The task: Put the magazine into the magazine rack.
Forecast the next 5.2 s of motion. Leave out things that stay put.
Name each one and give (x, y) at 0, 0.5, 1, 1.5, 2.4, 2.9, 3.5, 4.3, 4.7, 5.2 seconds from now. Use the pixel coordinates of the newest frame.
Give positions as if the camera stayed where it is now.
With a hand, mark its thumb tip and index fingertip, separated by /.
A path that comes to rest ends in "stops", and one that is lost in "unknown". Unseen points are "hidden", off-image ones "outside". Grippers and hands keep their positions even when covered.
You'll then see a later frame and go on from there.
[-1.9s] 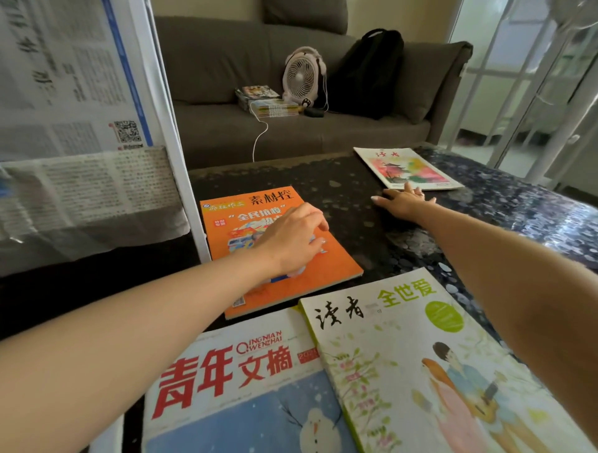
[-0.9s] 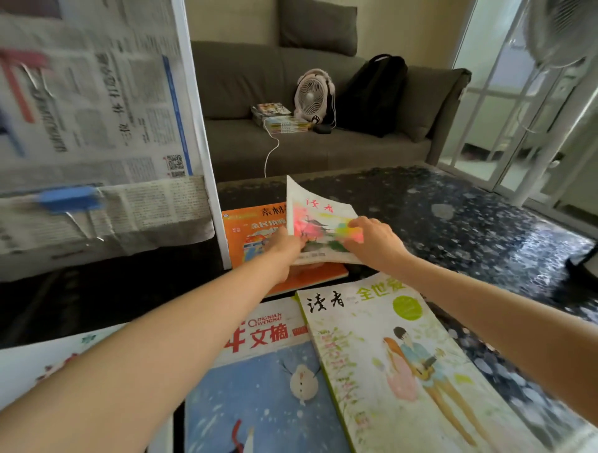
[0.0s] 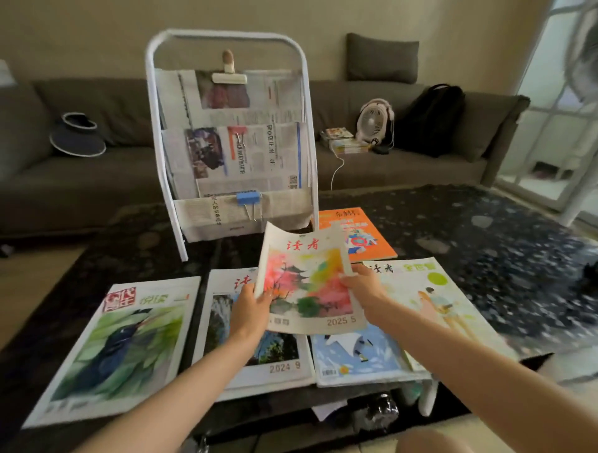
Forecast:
pink pagoda cover magazine: (306, 282) (249, 332) (247, 334) (246, 332) (249, 330) (253, 297) (242, 288) (244, 271) (231, 129) (234, 122)
left hand: (270, 284)/(265, 286) (219, 350)/(193, 341) (231, 365)/(207, 347) (233, 349)/(205, 342) (216, 331)/(205, 337) (230, 317)/(212, 303) (222, 302)/(202, 280) (214, 285)/(196, 267) (194, 147)/(183, 132) (202, 140)/(188, 126)
right hand: (340, 280)/(337, 275) (289, 322)/(300, 310) (284, 334)/(298, 309) (275, 336)/(286, 316) (282, 319)/(287, 313) (277, 300)/(294, 291) (272, 279)/(283, 260) (284, 266)/(286, 242) (269, 139)/(272, 121) (271, 125)/(270, 111)

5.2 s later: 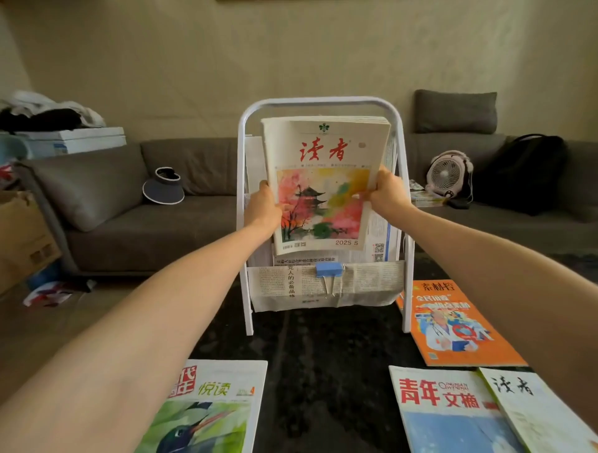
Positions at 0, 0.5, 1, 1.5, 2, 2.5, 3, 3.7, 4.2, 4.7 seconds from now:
pink pagoda cover magazine: (322, 187) (317, 224) (313, 225) (306, 225) (290, 226) (287, 232) stops
bird cover magazine: (207, 425) (207, 425) (207, 425) (207, 425) (207, 425) (207, 425) (207, 425) (207, 425) outside outside
left hand: (286, 205)/(272, 190) (286, 240)/(273, 232) (285, 253)/(268, 242) (260, 256)/(235, 230) (249, 264)/(236, 252) (247, 279)/(240, 282) (245, 279)/(238, 278) (241, 293)/(230, 289) (190, 412)/(127, 396) (170, 418)/(155, 415)
right hand: (365, 191)/(362, 175) (347, 230)/(349, 216) (341, 236)/(357, 238) (343, 246)/(353, 247) (346, 244)/(348, 231) (407, 265)/(414, 264) (407, 262)/(409, 268) (411, 278)/(417, 279) (312, 384)/(316, 360) outside/(265, 411)

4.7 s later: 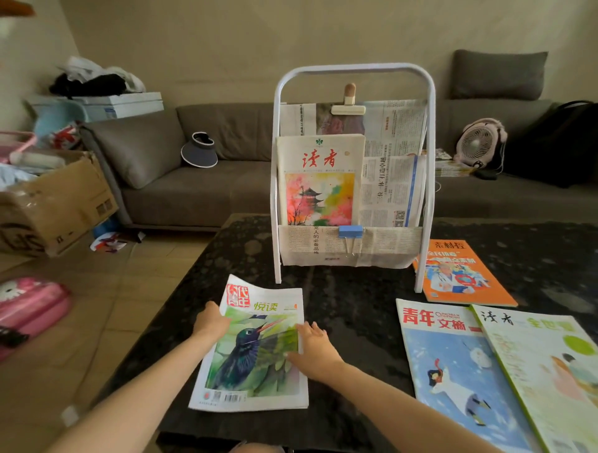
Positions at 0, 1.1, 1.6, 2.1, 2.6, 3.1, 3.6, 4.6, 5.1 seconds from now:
bird cover magazine: (257, 346) (342, 246) (388, 145) (380, 184) (375, 191) stops
blue snowman cover magazine: (458, 374) (458, 374) (458, 374) (458, 374) (458, 374) (458, 374) (458, 374) (451, 378) (393, 345)
left hand: (230, 318)/(218, 316) (298, 261)/(295, 254) (340, 159)/(335, 165) (336, 192)/(334, 199) (334, 197)/(327, 200) (331, 202)/(326, 210) (359, 264)/(353, 267) (424, 349)/(435, 345) (371, 324)/(373, 318)
right hand: (286, 350)/(298, 320) (388, 242)/(384, 243) (440, 129)/(438, 137) (420, 156)/(422, 169) (414, 172)/(427, 144) (408, 168)/(401, 132) (419, 248)/(409, 226) (459, 342)/(442, 327) (440, 308)/(451, 289)

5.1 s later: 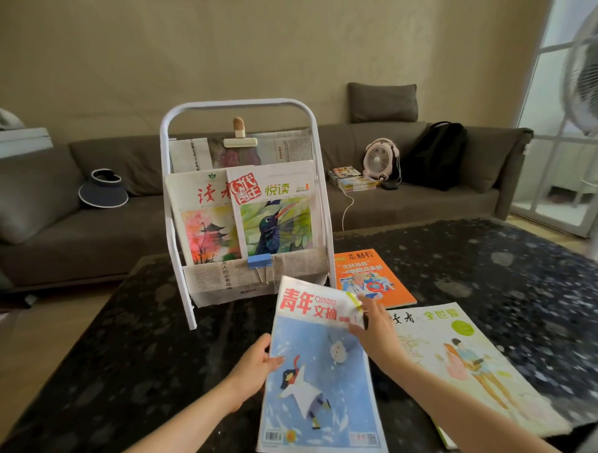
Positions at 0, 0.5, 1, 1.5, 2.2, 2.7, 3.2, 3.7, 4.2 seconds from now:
blue snowman cover magazine: (320, 366) (279, 264) (209, 73) (216, 127) (220, 153) stops
left hand: (285, 354)/(286, 347) (232, 268)/(234, 264) (150, 70)/(145, 79) (166, 124)/(167, 132) (197, 163)/(175, 132) (191, 150)/(190, 157) (298, 230)/(304, 230) (369, 300)/(357, 293) (349, 291)/(351, 299)
right hand: (349, 321)/(357, 300) (316, 241)/(316, 235) (260, 55)/(257, 57) (257, 107)/(254, 110) (250, 147)/(251, 141) (248, 143)/(258, 141) (323, 202)/(326, 192) (392, 272)/(401, 266) (411, 291)/(412, 292)

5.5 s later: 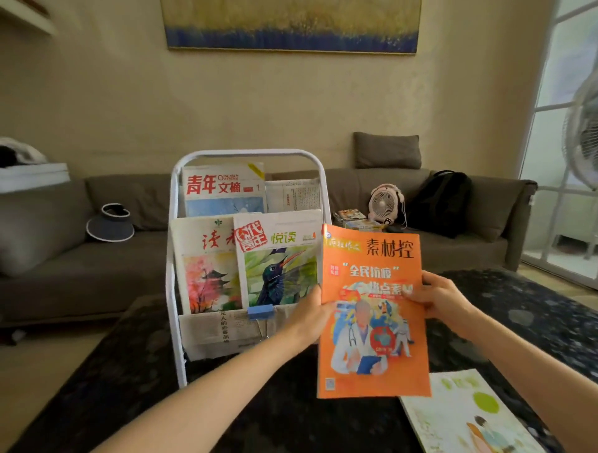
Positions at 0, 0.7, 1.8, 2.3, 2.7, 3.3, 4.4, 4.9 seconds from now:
orange magazine: (373, 313) (243, 118) (250, 198) stops
white-green magazine with couple on cover: (472, 418) (472, 418) (472, 418) (472, 418) (472, 418) (472, 418) outside (446, 402)
left hand: (340, 297)/(337, 293) (190, 130)/(188, 131) (216, 204)/(208, 206) (214, 204)/(214, 214) (215, 206)/(210, 207) (304, 350)/(304, 343) outside/(442, 452) (390, 430)/(382, 409)
right hand: (401, 291)/(399, 277) (293, 119)/(288, 111) (284, 191)/(292, 190) (290, 190)/(290, 192) (289, 198)/(293, 192) (375, 329)/(382, 299) outside/(529, 442) (483, 397)/(475, 395)

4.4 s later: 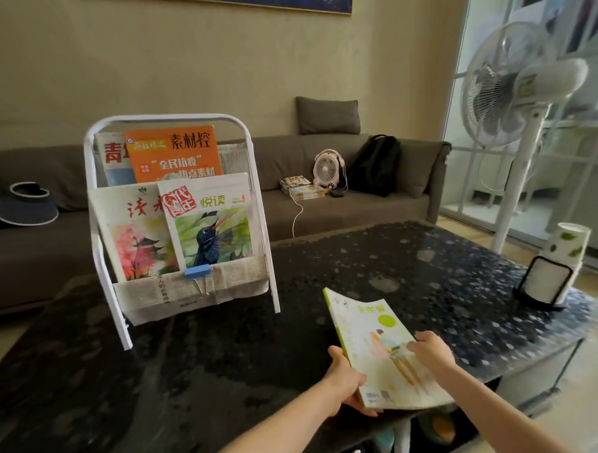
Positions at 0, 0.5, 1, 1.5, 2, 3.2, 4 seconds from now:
white-green magazine with couple on cover: (385, 350) (336, 315) (223, 196) (154, 81) (172, 116) (190, 163) (194, 157)
left hand: (361, 376)/(348, 356) (306, 345)/(299, 330) (204, 219)/(196, 218) (124, 109)/(115, 113) (142, 136)/(145, 138) (175, 174)/(170, 183) (168, 164)/(164, 168)
right hand: (409, 347)/(414, 340) (377, 311)/(372, 311) (285, 204)/(285, 203) (230, 94)/(222, 103) (227, 110)/(227, 129) (230, 155)/(233, 132) (240, 125)/(236, 128)

